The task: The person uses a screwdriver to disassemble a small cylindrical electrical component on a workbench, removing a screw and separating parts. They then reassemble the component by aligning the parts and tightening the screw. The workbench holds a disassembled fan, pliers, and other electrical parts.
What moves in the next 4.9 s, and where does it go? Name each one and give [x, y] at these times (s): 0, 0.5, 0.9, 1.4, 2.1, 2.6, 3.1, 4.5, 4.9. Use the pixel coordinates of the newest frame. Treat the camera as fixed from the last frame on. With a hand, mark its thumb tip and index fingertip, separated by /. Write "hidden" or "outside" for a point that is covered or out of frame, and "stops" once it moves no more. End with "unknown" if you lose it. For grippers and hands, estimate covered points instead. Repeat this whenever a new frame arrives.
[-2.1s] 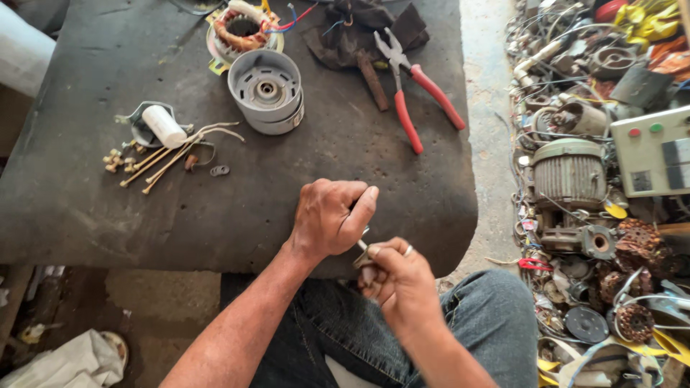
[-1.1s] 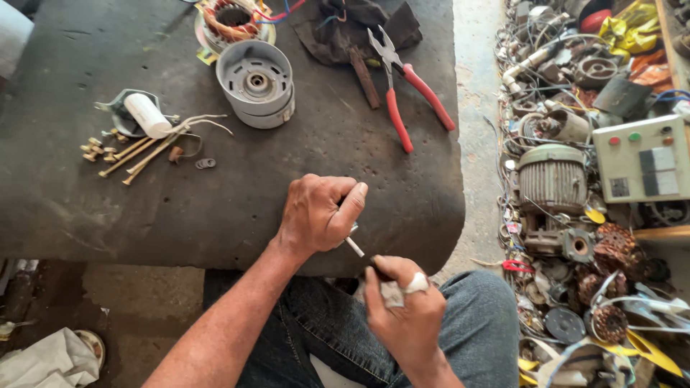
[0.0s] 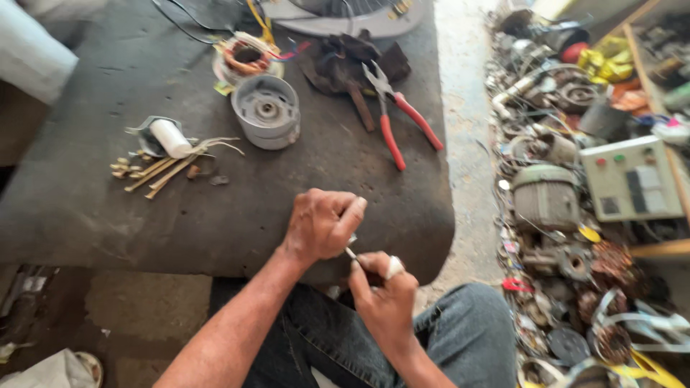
piece of sandpaper: [372, 278] [368, 279] [357, 271] [356, 268] [352, 266] [353, 266] [353, 263] [349, 283] [339, 280]

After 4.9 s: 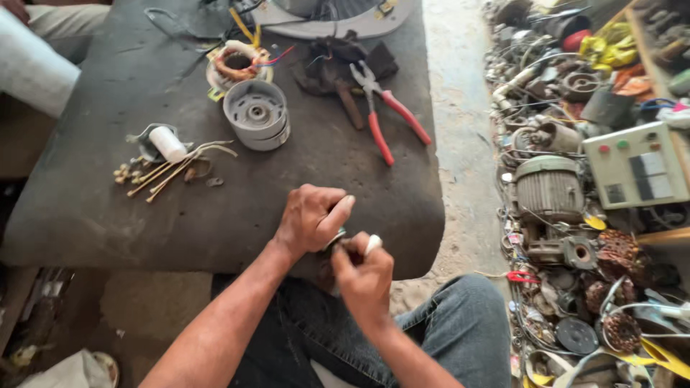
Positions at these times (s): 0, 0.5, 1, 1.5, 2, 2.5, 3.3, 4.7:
piece of sandpaper: [332, 272] [343, 259] [346, 254] [331, 273] [329, 271] [329, 271] [328, 271] [344, 266]
right hand: [341, 248]/[341, 251] [338, 252]/[341, 246] [339, 248]/[343, 247] [344, 244]/[344, 252] [341, 244]/[343, 251] [333, 254]/[339, 255] [338, 245]/[337, 252] [334, 260]/[339, 257]

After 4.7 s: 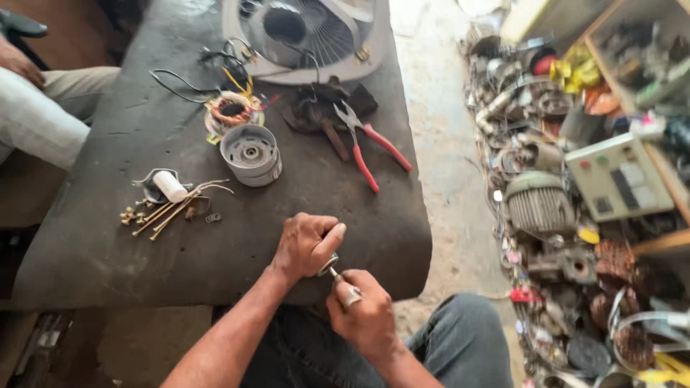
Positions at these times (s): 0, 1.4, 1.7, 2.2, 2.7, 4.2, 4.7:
piece of sandpaper: [339, 291] [327, 303] [329, 301] [341, 289] [340, 287] [330, 301] [328, 301]
right hand: [329, 286]/[333, 283] [337, 268]/[335, 274] [335, 273]/[334, 278] [332, 280]/[337, 280] [335, 276]/[338, 277] [342, 268]/[340, 274] [338, 270]/[337, 275]

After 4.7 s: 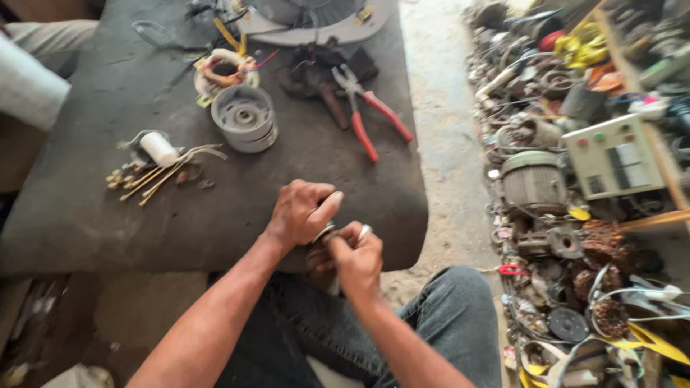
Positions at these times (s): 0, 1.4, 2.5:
right hand: [334, 240]/[332, 245] [336, 239]/[338, 240] [344, 233]/[344, 236]

